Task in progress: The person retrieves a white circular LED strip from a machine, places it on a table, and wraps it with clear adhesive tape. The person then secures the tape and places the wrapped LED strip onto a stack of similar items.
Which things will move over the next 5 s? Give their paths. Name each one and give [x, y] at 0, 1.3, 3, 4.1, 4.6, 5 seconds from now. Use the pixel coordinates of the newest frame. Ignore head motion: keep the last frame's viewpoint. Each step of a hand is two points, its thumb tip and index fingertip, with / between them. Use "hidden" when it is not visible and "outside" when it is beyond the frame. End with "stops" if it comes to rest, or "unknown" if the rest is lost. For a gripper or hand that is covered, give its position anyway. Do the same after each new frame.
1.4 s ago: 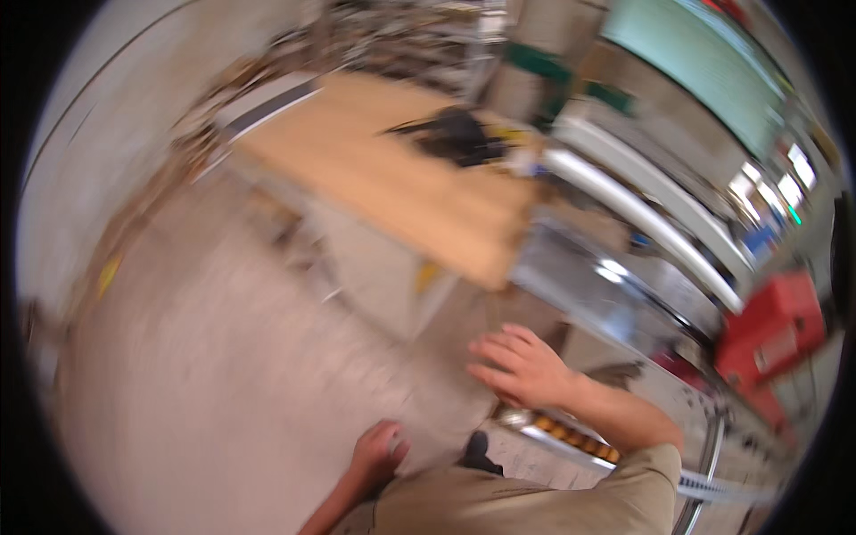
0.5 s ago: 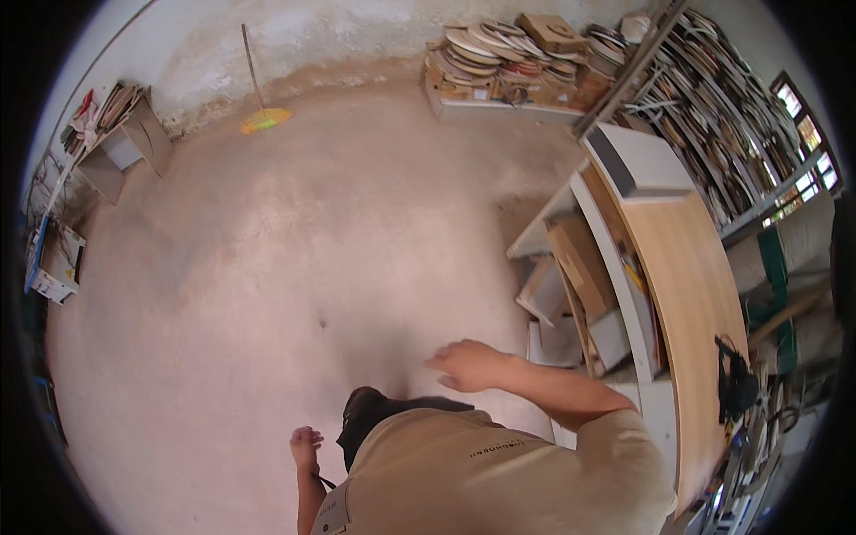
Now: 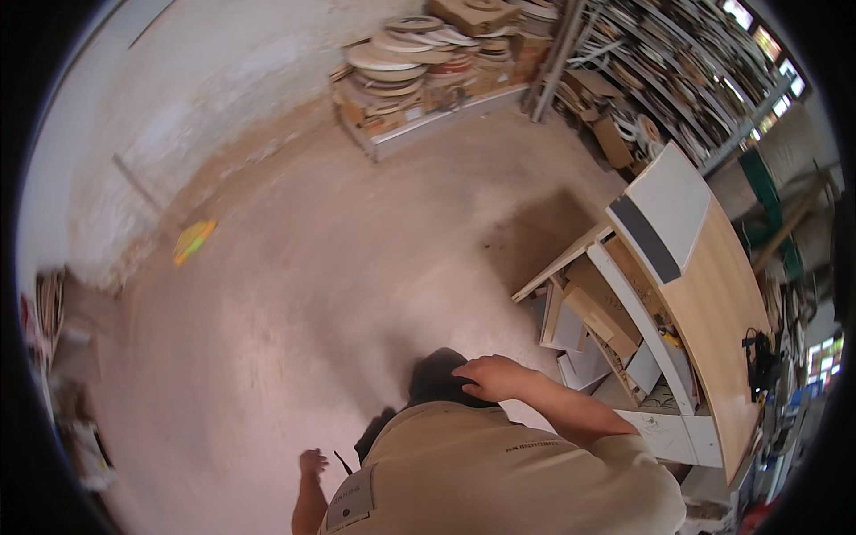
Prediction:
left hand: [313, 446]/[316, 450] [527, 97]/[526, 101] [715, 253]/[713, 251] [753, 346]/[751, 346] [795, 328]/[795, 327] [791, 318]/[791, 316]
right hand: [464, 389]/[455, 376] [710, 196]/[714, 197] [815, 257]/[816, 255] [780, 368]/[779, 368] [795, 372]/[795, 371] [818, 313]/[818, 310]

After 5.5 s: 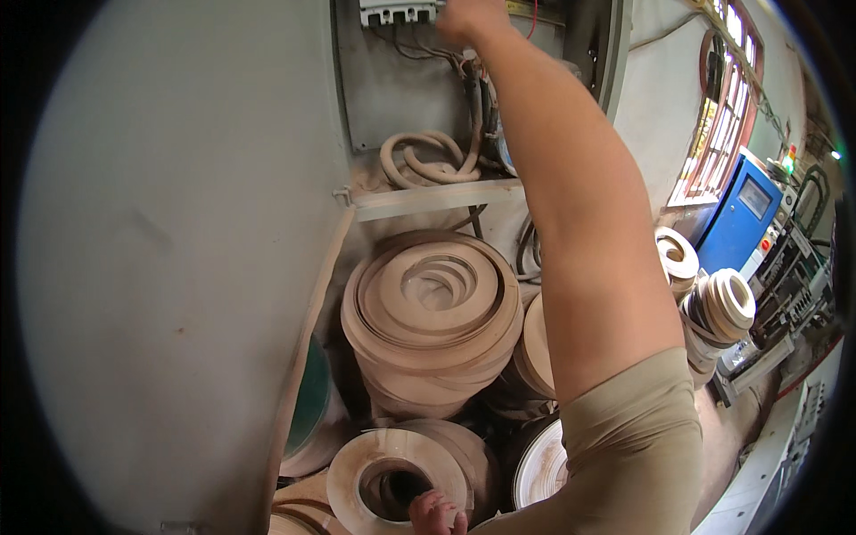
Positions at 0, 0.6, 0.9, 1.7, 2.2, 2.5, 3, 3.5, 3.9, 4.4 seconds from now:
left hand: [454, 505]/[447, 503] [448, 524]/[436, 511] outside/[559, 532] [747, 447]/[749, 445] [773, 425]/[773, 425] [782, 425]/[782, 425] [790, 409]/[791, 408] [798, 415]/[799, 415] unknown
right hand: [445, 6]/outside [571, 443]/[578, 435] [681, 515]/[686, 511] unknown

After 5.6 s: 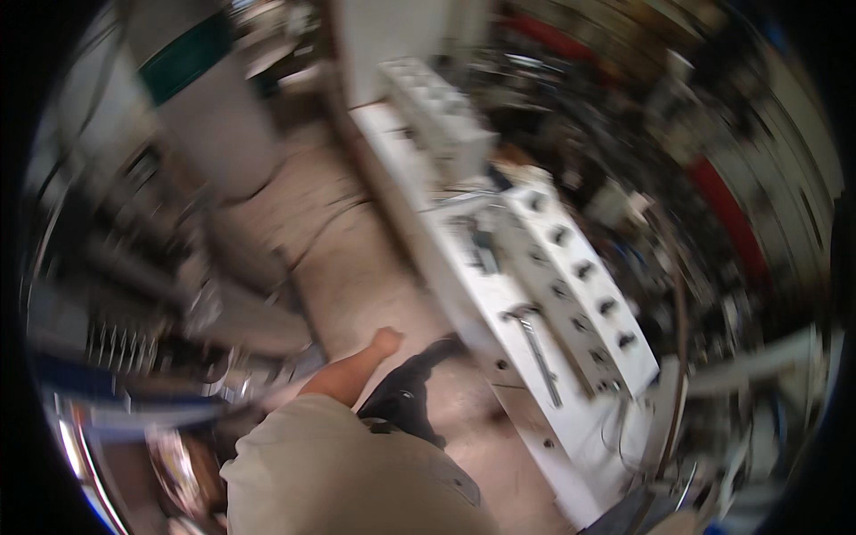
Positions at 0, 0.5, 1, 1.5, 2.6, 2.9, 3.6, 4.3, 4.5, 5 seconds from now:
left hand: [397, 337]/[395, 338] [126, 410]/[120, 409] unknown
right hand: outside/[654, 532] [578, 507]/[629, 473] [259, 446]/[251, 418] [213, 466]/[204, 439] outside/[331, 525] outside/[640, 526] [639, 522]/[659, 509] outside outside outside

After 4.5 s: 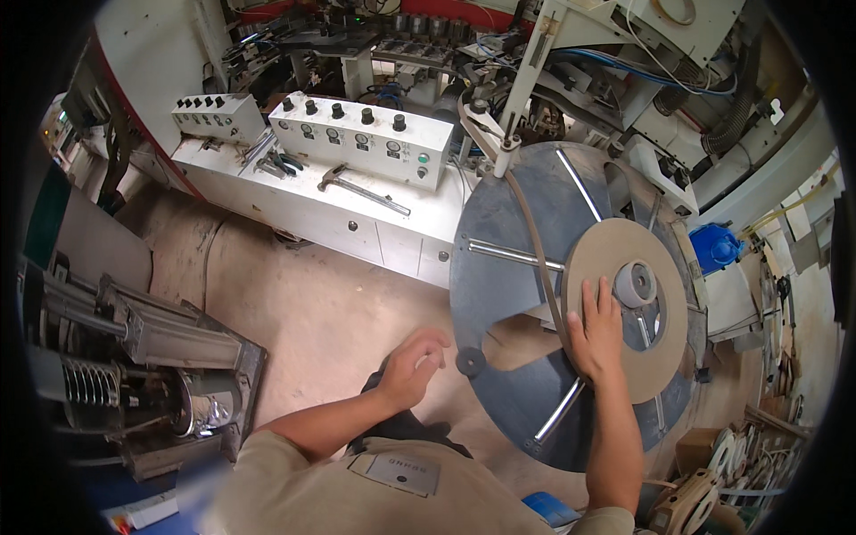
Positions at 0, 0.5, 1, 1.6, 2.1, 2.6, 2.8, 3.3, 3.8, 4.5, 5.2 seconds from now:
brown edge banding roll: [625, 308] [645, 303] [649, 290] [650, 272] [653, 281] [644, 283] [637, 275] [630, 270] [638, 265] stops
left hand: [436, 354]/[438, 362] [435, 412]/[438, 416] [475, 386]/[475, 388] [531, 365]/[542, 344] [543, 378]/[573, 352] [533, 323]/[554, 305] [509, 255]/[509, 249] [548, 213]/[575, 190] [562, 217]/[582, 202] [750, 402]/[757, 398] [778, 364]/[781, 359]
right hand: [573, 319]/[590, 286] [595, 340]/[616, 303] [579, 319]/[590, 280] [594, 369]/[611, 330] [629, 473]/[639, 448] [539, 319]/[542, 313] [547, 290]/[560, 272] [563, 295]/[599, 250] [576, 320]/[612, 281] [686, 500]/[684, 503] [733, 444]/[737, 439]

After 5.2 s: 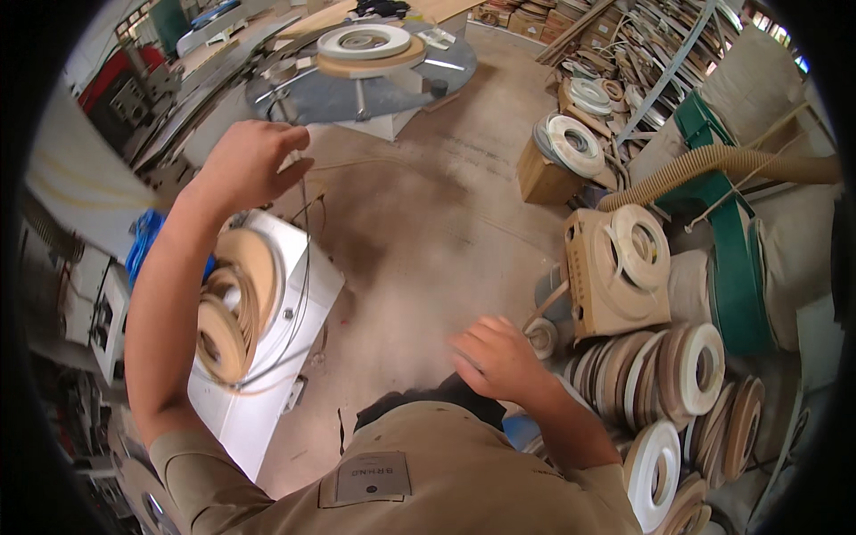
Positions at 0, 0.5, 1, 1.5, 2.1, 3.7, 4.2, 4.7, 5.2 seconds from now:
white strip roll: [364, 40] [364, 40] [366, 47] [370, 41] [369, 32] outside outside outside outside
left hand: [307, 163]/[296, 152] [381, 53]/[374, 45] [392, 69]/[376, 64] [387, 56]/[375, 51] [388, 44]/[375, 40] unknown
right hand: [461, 360]/[455, 345] [505, 183]/[501, 176] [495, 104]/[489, 99] [490, 59]/[482, 55] [402, 40]/[381, 42] outside [482, 6]/outside outside outside

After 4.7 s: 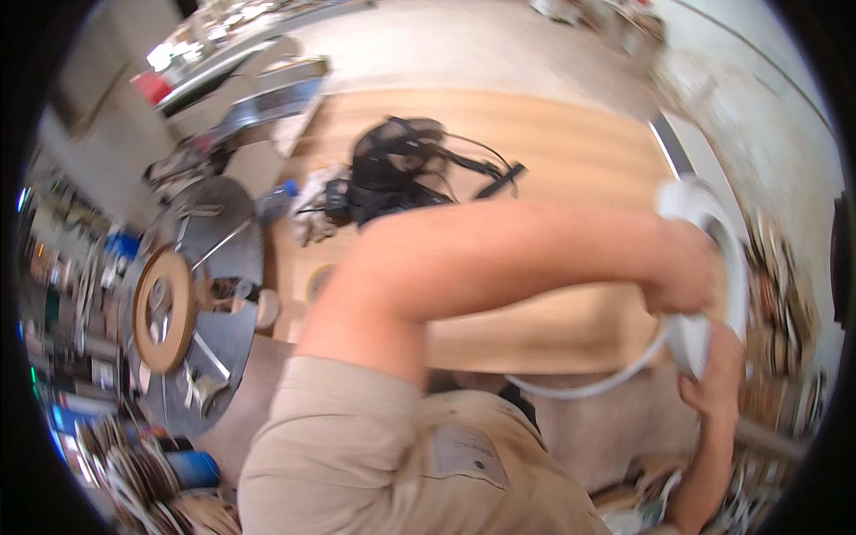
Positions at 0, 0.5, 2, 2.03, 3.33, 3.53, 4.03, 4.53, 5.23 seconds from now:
white strip roll: [702, 274] [711, 233] [584, 263] [586, 262] [570, 260] [566, 262] [564, 269] [532, 288] [467, 303]
clear tape piece with white strip scraps: [205, 391] [205, 391] [205, 391] [205, 391] [205, 391] [205, 391] [205, 391] [202, 398] [245, 336]
left hand: [654, 298]/[671, 294] [678, 287]/[680, 275] [526, 260]/[504, 227] [524, 261]/[503, 227] [506, 254]/[501, 230] [514, 249]/[510, 230] [490, 288]/[476, 258] [210, 412]/[194, 402] [236, 378]/[231, 349]
right hand: [689, 372]/[704, 323] [708, 317]/[711, 294] [643, 328]/[650, 292] [640, 334]/[649, 298] [556, 333]/[576, 292] [533, 319]/[550, 279] [548, 318]/[560, 273] [504, 313]/[505, 268] [323, 360]/[317, 308]

